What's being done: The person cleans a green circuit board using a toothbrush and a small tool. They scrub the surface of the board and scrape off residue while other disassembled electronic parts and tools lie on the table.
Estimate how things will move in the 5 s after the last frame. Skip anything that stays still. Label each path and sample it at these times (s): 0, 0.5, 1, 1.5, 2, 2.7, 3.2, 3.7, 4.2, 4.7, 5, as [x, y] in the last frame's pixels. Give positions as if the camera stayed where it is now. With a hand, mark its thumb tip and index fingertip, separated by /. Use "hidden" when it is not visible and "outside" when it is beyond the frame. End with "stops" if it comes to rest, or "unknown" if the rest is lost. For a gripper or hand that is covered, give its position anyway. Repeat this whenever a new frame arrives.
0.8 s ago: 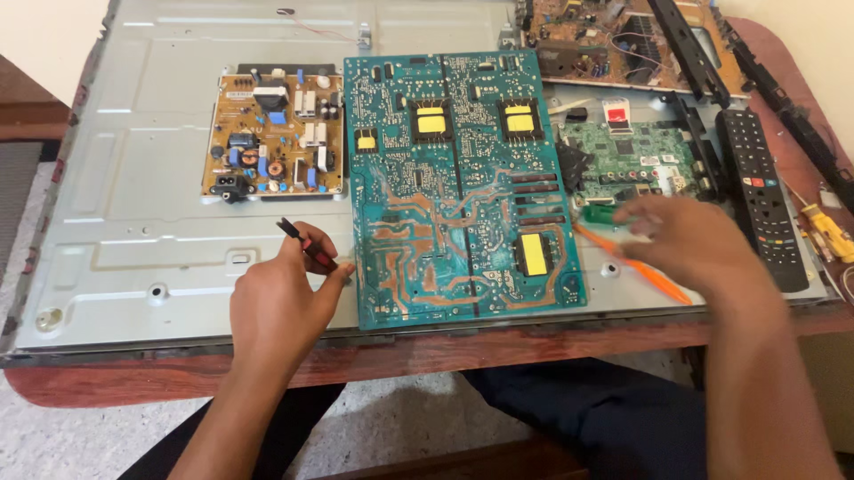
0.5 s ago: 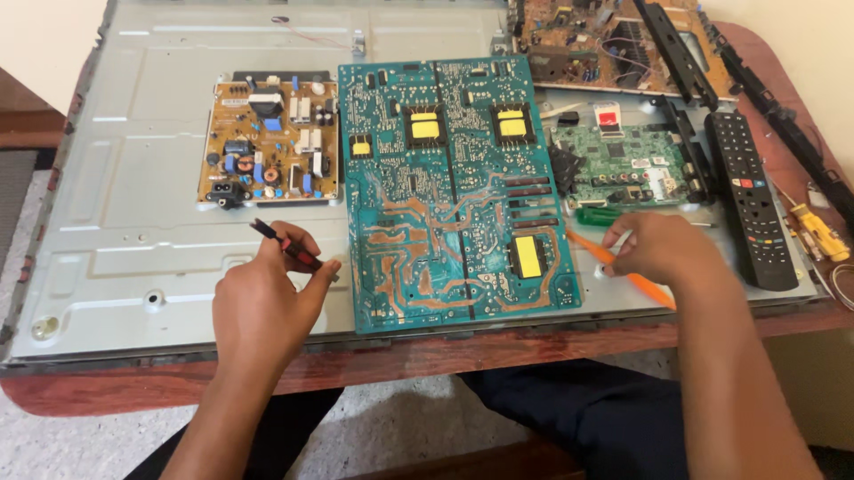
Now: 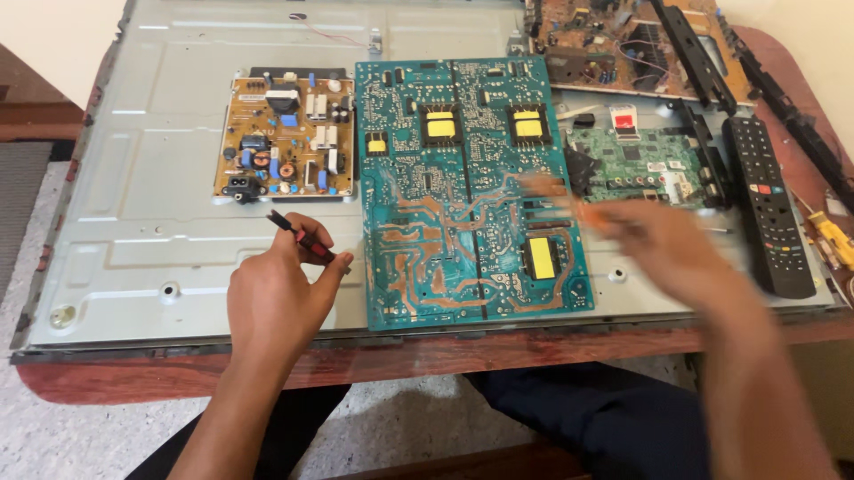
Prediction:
orange toothbrush: [600, 215] [446, 317] [447, 255] [436, 239] [495, 247] [660, 269] stops
small red and black tool: [304, 240] [304, 241] [307, 242] [312, 245] [310, 244] [315, 249] [366, 253] [423, 253] [404, 266] [410, 269] [405, 281]
left hand: [345, 255]/[319, 245] [348, 254]/[322, 247] [350, 258]/[321, 248] [351, 260]/[325, 250] [353, 259]/[325, 248] [349, 246]/[341, 255] [382, 266]/[399, 235] [360, 321]/[351, 284] [380, 333]/[359, 324] [382, 336]/[361, 309] [379, 336]/[359, 309]
right hand: [598, 224]/[595, 213] [474, 311]/[443, 306] [474, 266]/[449, 253] [456, 257]/[438, 243] [532, 261]/[499, 244] [658, 235]/[653, 210] [376, 316]/[386, 287] [393, 283]/[405, 267] [378, 288]/[385, 273] [380, 285]/[391, 280] [376, 291]/[383, 285]

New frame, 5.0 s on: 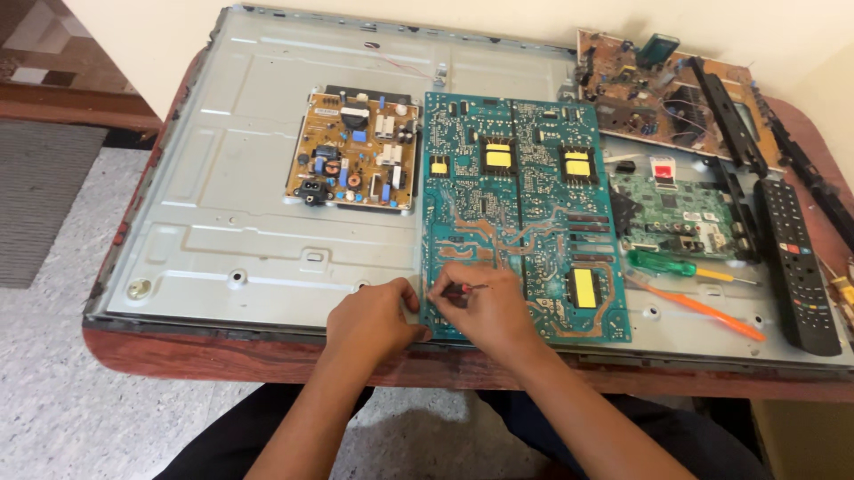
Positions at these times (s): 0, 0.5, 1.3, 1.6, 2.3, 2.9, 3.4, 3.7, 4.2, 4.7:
small red and black tool: [458, 289] [442, 284] [440, 280] [438, 292] [449, 299] [461, 286] [463, 298] [462, 307] [467, 298] [449, 283]
right hand: [429, 296]/[437, 291] [421, 296]/[431, 291] [420, 291]/[430, 284] [421, 296]/[431, 291] [422, 311]/[430, 305] [426, 298]/[436, 296] [425, 296]/[436, 297] [424, 311]/[435, 308] [425, 312]/[440, 310] [424, 281]/[438, 281]

